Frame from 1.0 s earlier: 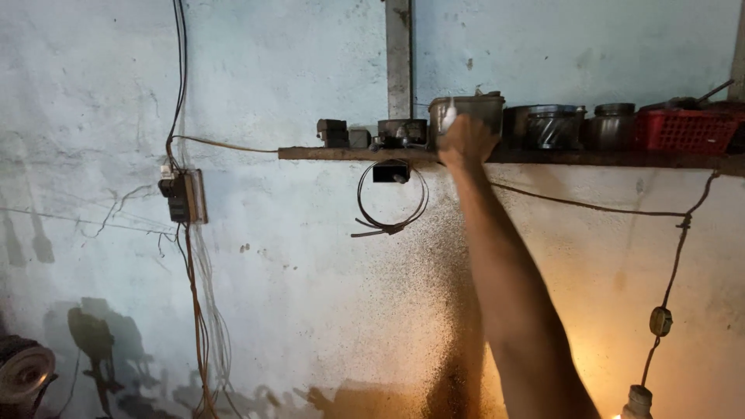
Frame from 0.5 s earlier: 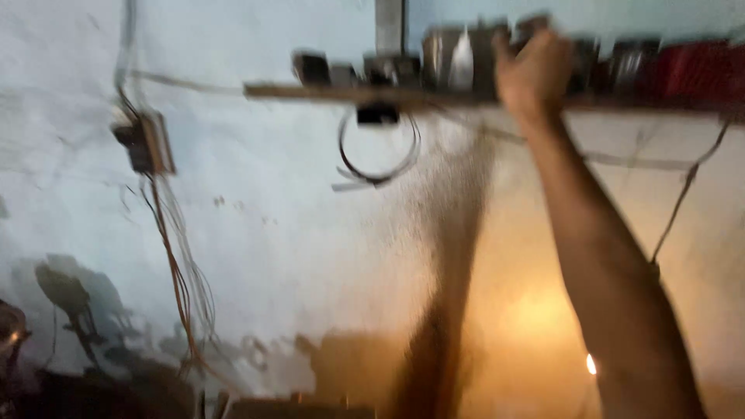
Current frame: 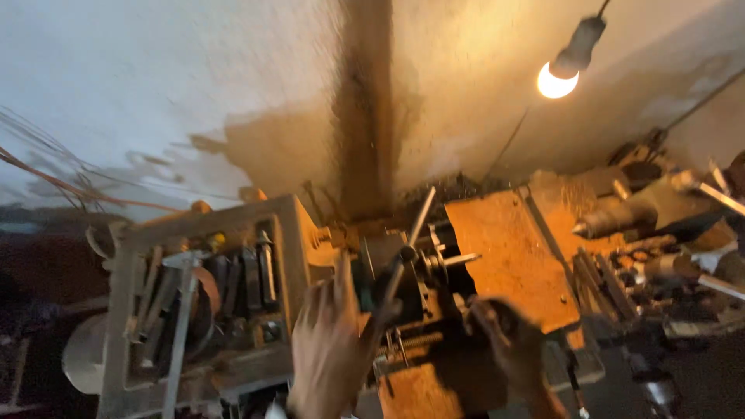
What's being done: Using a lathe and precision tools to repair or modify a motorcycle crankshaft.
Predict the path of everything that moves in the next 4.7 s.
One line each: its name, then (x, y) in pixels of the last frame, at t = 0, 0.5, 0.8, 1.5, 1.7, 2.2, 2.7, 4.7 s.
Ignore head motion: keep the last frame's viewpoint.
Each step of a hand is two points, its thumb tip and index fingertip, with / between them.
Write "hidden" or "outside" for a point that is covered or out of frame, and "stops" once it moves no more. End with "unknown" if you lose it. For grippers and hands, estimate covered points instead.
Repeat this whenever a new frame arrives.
T-handle chuck key: (406, 253) (416, 244) (415, 252) (414, 228) (407, 233) (447, 394) (371, 319) hidden
motorcycle crankshaft: (434, 265) (434, 265) (434, 265) (434, 265) (434, 265) (435, 258) (486, 229) (605, 71)
small dark metal part: (497, 317) (522, 373) (554, 285) (457, 194) (415, 175) hidden hidden hidden
left hand: (394, 305)/(351, 266) (378, 253)/(392, 240) (398, 260)/(397, 246) (415, 255)/(382, 221) (414, 264)/(385, 259) (446, 406)/(437, 401) (387, 320)/(376, 314) unknown
right hand: (480, 306)/(476, 305) (517, 366)/(509, 361) (538, 270)/(529, 266) (467, 164)/(456, 174) (430, 149)/(422, 156) (456, 247)/(437, 243) (491, 210)/(473, 211) (604, 69)/(598, 59)

